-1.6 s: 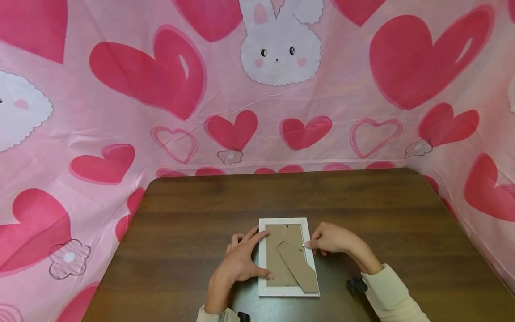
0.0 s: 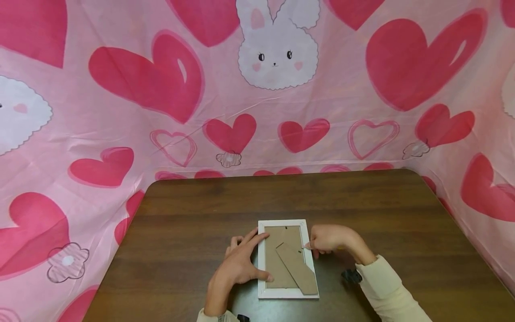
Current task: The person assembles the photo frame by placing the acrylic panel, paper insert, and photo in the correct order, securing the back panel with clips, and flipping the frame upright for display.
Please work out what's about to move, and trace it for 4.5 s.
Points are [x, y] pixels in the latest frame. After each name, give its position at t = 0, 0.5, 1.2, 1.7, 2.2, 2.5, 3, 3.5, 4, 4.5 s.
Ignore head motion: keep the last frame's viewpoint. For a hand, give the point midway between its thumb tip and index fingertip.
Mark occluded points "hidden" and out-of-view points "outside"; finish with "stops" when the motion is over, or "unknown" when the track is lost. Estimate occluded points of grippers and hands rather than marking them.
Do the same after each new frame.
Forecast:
yellow-handled screwdriver: [325, 241] [323, 239] [323, 240] [321, 262] [314, 268] [315, 270] [316, 269] [313, 263] stops
right hand: [312, 256] [312, 253] [311, 252] [301, 279] [293, 293] [292, 291] [293, 289] stops

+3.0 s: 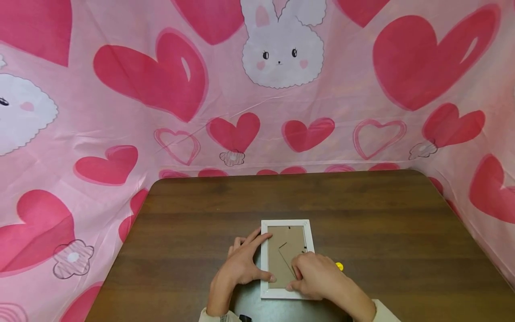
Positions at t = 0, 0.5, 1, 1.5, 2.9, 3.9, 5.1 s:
yellow-handled screwdriver: [319, 271] [316, 265] [316, 266] [315, 264] [315, 264] [327, 246] [346, 255]
right hand: [295, 291] [294, 288] [297, 287] [296, 288] [294, 288] [317, 250] [342, 244]

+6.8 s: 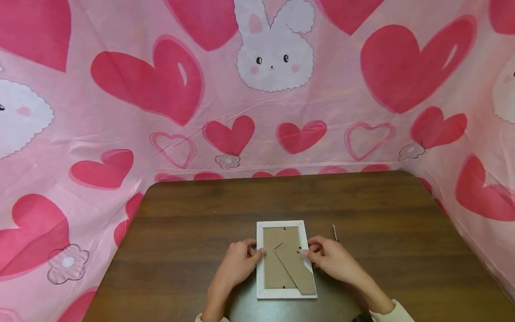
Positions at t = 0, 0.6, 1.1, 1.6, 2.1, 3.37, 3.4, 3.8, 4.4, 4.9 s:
white photo frame: [283, 258] [282, 258] [288, 258] [288, 258] [288, 258] [293, 254] [293, 255] [287, 253] [275, 250] [266, 251]
left hand: [262, 251] [260, 249] [264, 250] [256, 246] [266, 258] [280, 257] [281, 257] [276, 252] [277, 243] [259, 243]
right hand: [305, 253] [306, 248] [301, 248] [328, 232] [311, 240] [303, 231] [302, 231] [293, 228] [280, 227] [287, 243]

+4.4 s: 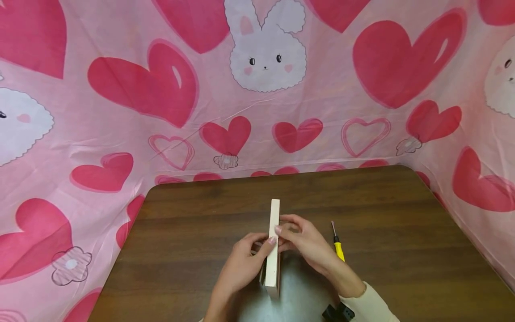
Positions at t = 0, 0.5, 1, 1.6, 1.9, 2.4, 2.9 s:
white photo frame: [273, 248] [264, 249] [274, 248] [280, 252] [283, 250] [285, 248] hidden
left hand: [275, 240] [257, 241] [254, 246] [258, 247] stops
right hand: [277, 225] [286, 240] [293, 242] [299, 245] [302, 243] [304, 241] unknown

